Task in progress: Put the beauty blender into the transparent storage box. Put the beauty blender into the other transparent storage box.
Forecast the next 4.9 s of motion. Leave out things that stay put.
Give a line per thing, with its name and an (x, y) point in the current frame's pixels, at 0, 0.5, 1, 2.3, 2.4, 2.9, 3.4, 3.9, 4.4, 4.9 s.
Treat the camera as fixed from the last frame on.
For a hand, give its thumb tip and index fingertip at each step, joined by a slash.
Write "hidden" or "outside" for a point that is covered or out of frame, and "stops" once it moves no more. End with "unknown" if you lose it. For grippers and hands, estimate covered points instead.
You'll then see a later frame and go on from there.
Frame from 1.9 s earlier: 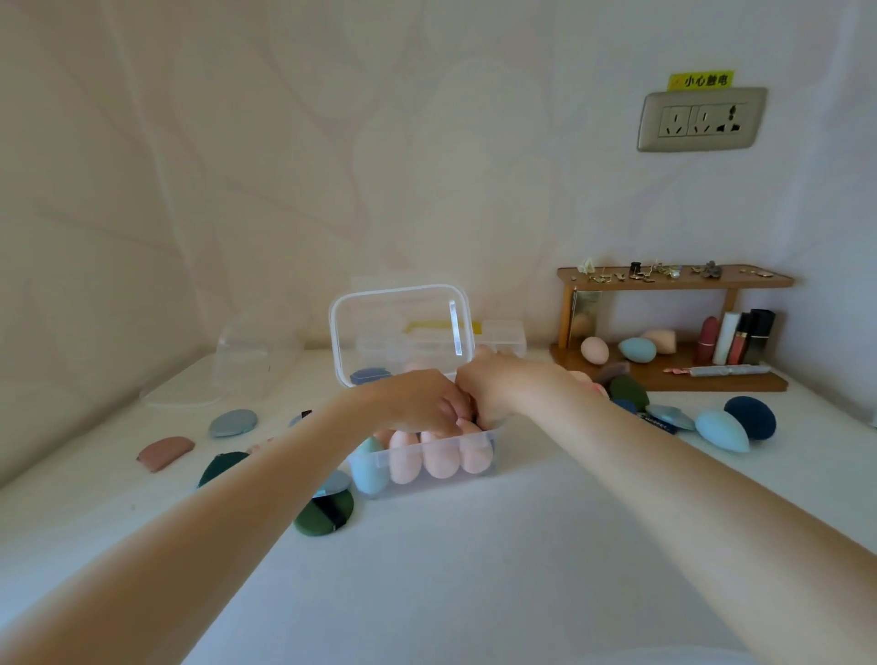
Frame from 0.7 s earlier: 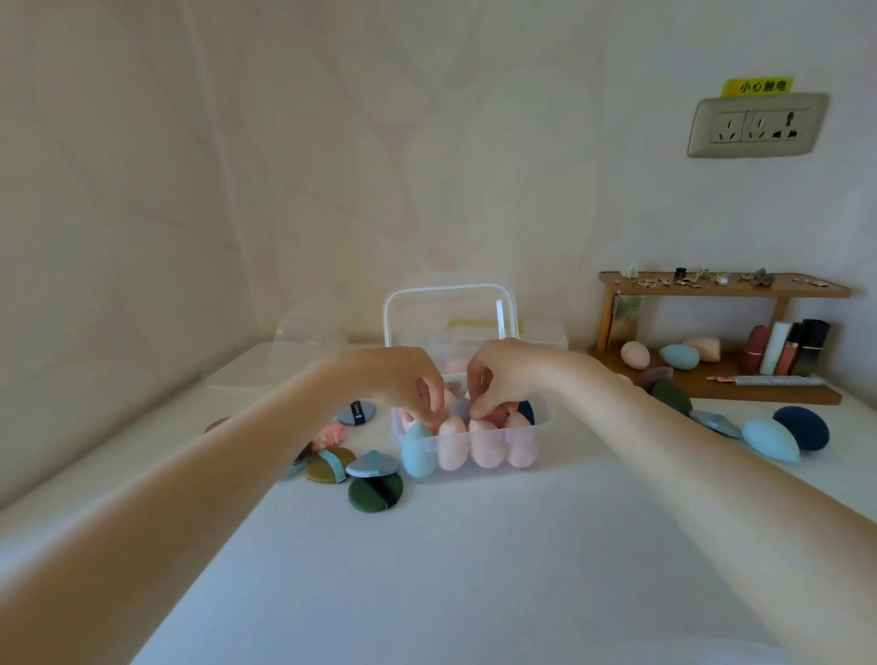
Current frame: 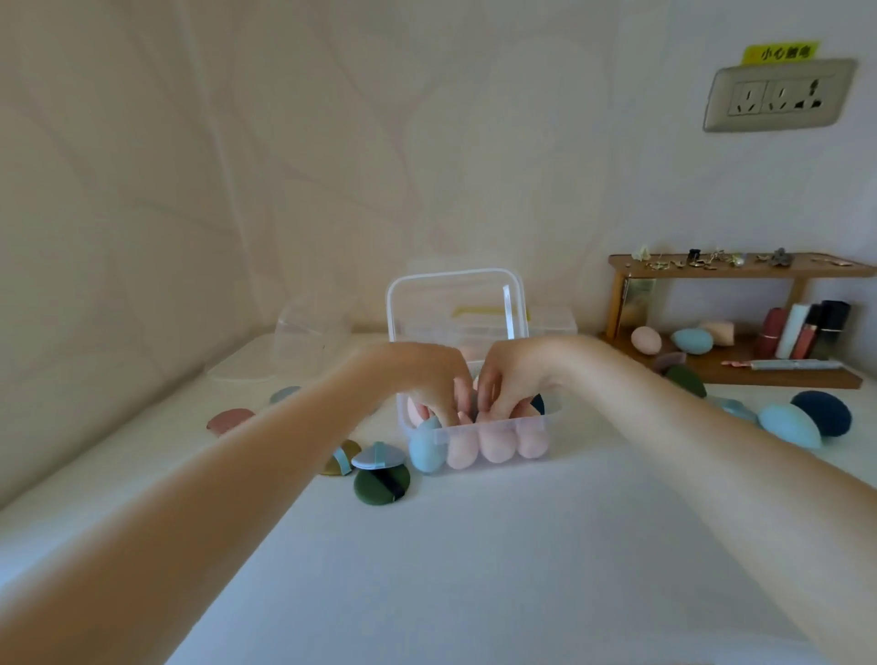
clear lidded storage box: (478, 428) (478, 416) (479, 406) (452, 376) (422, 321) (368, 267) (328, 280) (276, 324) (283, 330) (283, 330)
clear lidded storage box: (299, 343) (299, 343) (299, 343) (299, 343) (293, 335) (259, 287) (212, 220) (242, 255) (317, 327) (417, 383)
left hand: (459, 428)/(468, 424) (411, 318)/(397, 297) (411, 328)/(414, 330) (420, 370)/(384, 346) (386, 322)/(355, 306) (309, 312)/(296, 317) (205, 211)/(194, 209) (233, 246)/(230, 245) (330, 322)/(335, 327) (397, 398)/(399, 400)
right hand: (487, 425)/(486, 423) (510, 323)/(512, 298) (562, 322)/(542, 329) (525, 350)/(523, 340) (487, 308)/(492, 286) (425, 261)/(416, 239) (375, 288)/(385, 273) (349, 321)/(345, 307) (431, 388)/(433, 400) (494, 387)/(488, 372)

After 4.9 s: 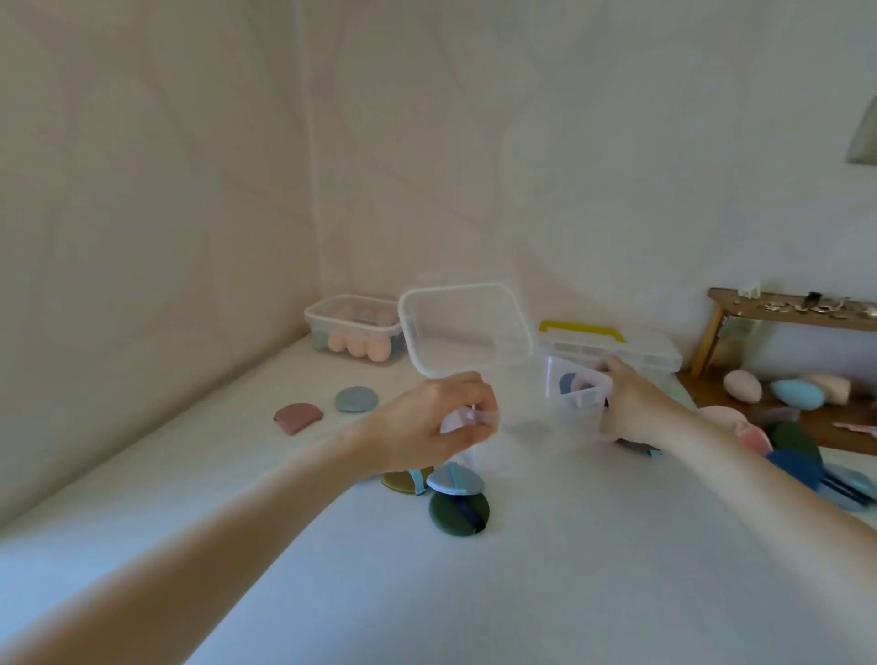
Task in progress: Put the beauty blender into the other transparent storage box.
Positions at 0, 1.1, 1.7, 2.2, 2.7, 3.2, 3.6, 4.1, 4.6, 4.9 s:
clear lidded storage box: (523, 411) (542, 451) (542, 451) (542, 451) (542, 451) (542, 451) (542, 451) (575, 443) (654, 478) (654, 478)
navy beauty blender: (573, 384) (459, 418) (460, 429) (446, 433) (467, 439) (462, 441) (477, 436) (495, 429) (507, 426) (514, 425)
peach beauty blender: (538, 386) (538, 386) (538, 386) (564, 369) (498, 428) (493, 425) (493, 428) (520, 414) (603, 457) (598, 455)
peach beauty blender: (508, 397) (508, 397) (508, 397) (508, 397) (540, 407) (575, 418) (604, 427) (622, 352) (670, 414) (648, 460)
left hand: (492, 423)/(490, 424) (481, 409)/(474, 385) (459, 417)/(459, 395) (449, 426)/(447, 402) (472, 431)/(478, 404) (489, 425)/(504, 387) (478, 426)/(490, 400) (513, 413)/(518, 389) (581, 448)/(608, 427) (580, 441)/(603, 420)
right hand: (576, 417)/(572, 401) (467, 431)/(457, 397) (586, 392)/(558, 392) (563, 383)/(555, 380) (500, 439)/(484, 419) (492, 425)/(498, 442) (604, 425)/(588, 410) (613, 363)/(625, 353) (680, 433)/(673, 422) (670, 467)/(665, 457)

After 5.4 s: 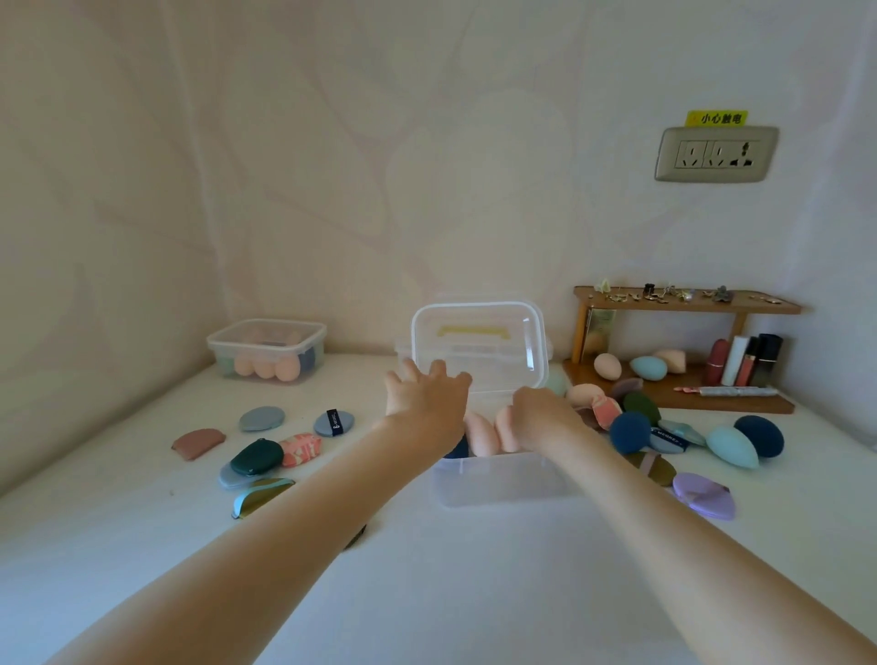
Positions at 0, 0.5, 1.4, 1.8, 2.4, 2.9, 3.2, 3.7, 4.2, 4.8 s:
mint green beauty blender: (555, 381) (555, 381) (537, 386) (558, 352) (526, 424) (534, 408) stops
pale pink beauty blender: (585, 396) (585, 396) (585, 396) (585, 396) (585, 396) (582, 393) (581, 391) (523, 355) (477, 400) (451, 455)
left hand: (446, 405)/(457, 378) (500, 428)/(507, 403) (506, 427)/(514, 400) (505, 427)/(515, 405) (492, 412)/(500, 396) (504, 421)/(529, 410) (504, 417)/(531, 407) (498, 422)/(525, 418) (432, 390)/(445, 385) (458, 427)/(464, 395)
right hand: (518, 417)/(517, 417) (568, 359)/(544, 361) (535, 400)/(529, 382) (547, 360)/(558, 353) (511, 410)/(506, 405) (568, 349)/(550, 362) (570, 401)/(572, 402) (504, 348)/(510, 353) (479, 388)/(484, 398) (446, 443)/(456, 440)

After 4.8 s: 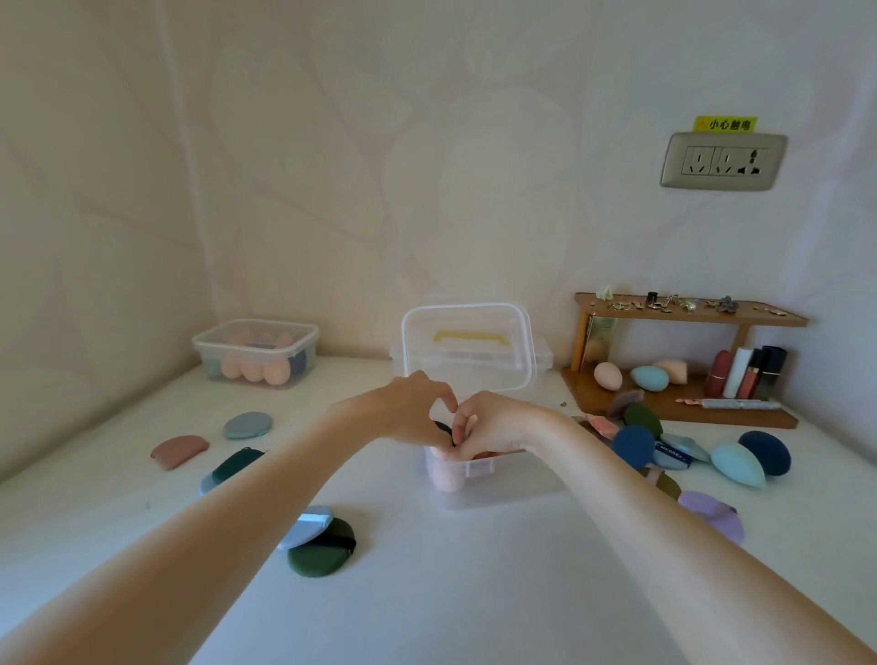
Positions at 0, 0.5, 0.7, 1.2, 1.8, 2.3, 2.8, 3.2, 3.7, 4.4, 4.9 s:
pale pink beauty blender: (447, 469) (479, 462) stops
blue beauty blender: (633, 446) (633, 446) (639, 454) (576, 409) (522, 448) (533, 458) (538, 466) (533, 464) (521, 457) (510, 455) (510, 456)
light blue beauty blender: (737, 463) (737, 463) (737, 463) (737, 463) (737, 463) (737, 463) (733, 456) (637, 381) (554, 459) (558, 445) (548, 456)
left hand: (454, 439)/(461, 405) (444, 434)/(462, 412) (455, 436)/(468, 410) (499, 453)/(505, 417) (499, 450)/(504, 411) (529, 444)/(528, 429) (537, 455)/(542, 442) (536, 447)/(537, 426) (517, 429)/(525, 415) (507, 432)/(521, 419) (518, 437)/(534, 416)
right hand: (442, 456)/(453, 453) (598, 395)/(579, 397) (599, 422)/(617, 423) (537, 403)/(539, 377) (516, 456)/(538, 456) (537, 445)/(551, 444) (692, 455)/(699, 435) (631, 368)/(626, 349) (549, 446)/(534, 431) (556, 442)/(557, 424) (547, 443)/(553, 439)

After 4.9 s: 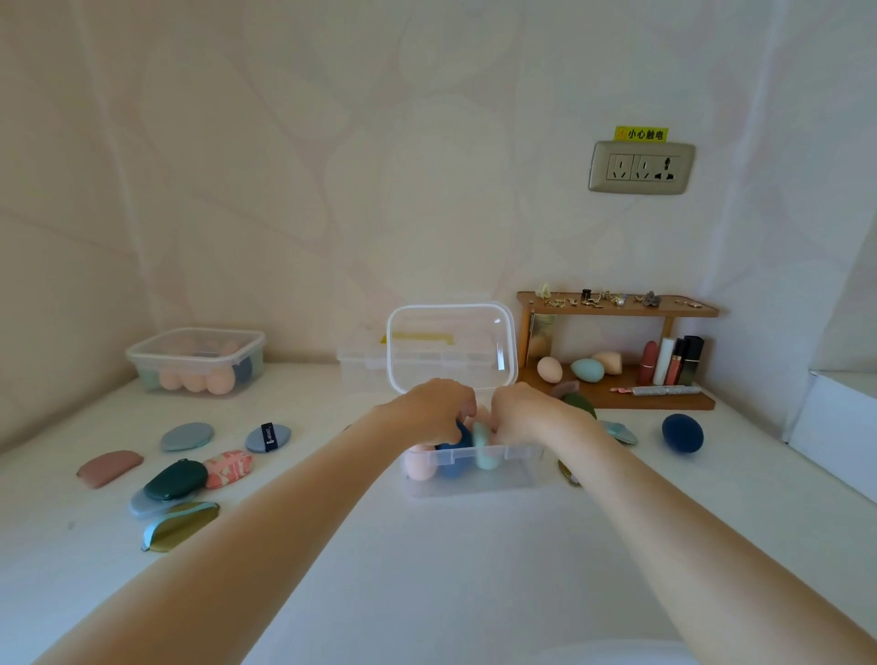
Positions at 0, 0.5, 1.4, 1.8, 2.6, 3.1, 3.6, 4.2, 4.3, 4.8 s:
light peach beauty blender: (550, 369) (550, 369) (511, 397) (510, 442) (517, 429) (519, 430) (515, 421) stops
light blue beauty blender: (588, 369) (588, 369) (588, 369) (588, 369) (582, 358) (578, 351) (458, 405) (434, 440) (432, 449) (433, 464)
left hand: (457, 430)/(474, 410) (484, 441)/(487, 433) (484, 443)/(485, 432) (476, 432)/(480, 428) (511, 424)/(482, 419) (516, 421)/(489, 417) (427, 422)/(430, 414) (406, 426)/(400, 427) (409, 426)/(410, 425) (411, 422)/(410, 425)
right hand: (485, 435)/(492, 431) (540, 341)/(532, 349) (505, 403)/(492, 389) (504, 435)/(495, 424) (564, 361)/(582, 371) (572, 344)/(576, 334) (454, 391)/(440, 401) (427, 432)/(422, 434) (428, 440)/(424, 436) (424, 471)/(409, 445)

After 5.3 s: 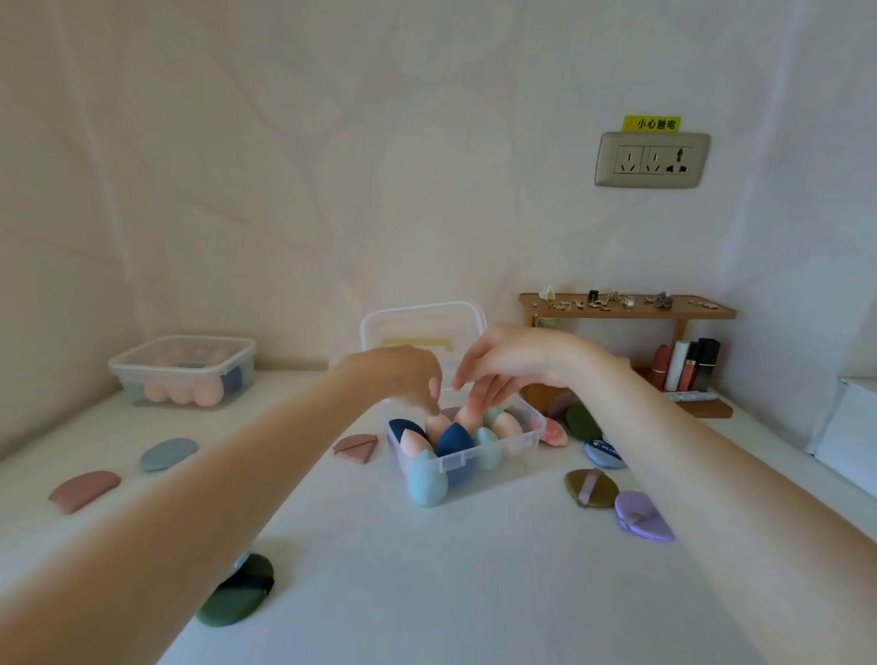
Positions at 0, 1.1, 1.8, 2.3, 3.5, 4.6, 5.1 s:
beige angled beauty blender: hidden (591, 368) (455, 425) (458, 461) (453, 470) stops
navy beauty blender: (698, 443) (698, 443) (698, 443) (698, 443) hidden (661, 449) (491, 426)
left hand: (439, 407)/(434, 403) (516, 365)/(526, 374) (441, 433)/(435, 421) (440, 441)/(444, 442) (465, 418)/(488, 417) (510, 410)/(530, 416) (469, 436)/(474, 437)
right hand: (459, 380)/(453, 393) (591, 353)/(572, 356) (452, 415)/(424, 399) (457, 470)/(427, 429) (614, 398)/(611, 398) (638, 442)/(630, 422) (487, 422)/(459, 404)

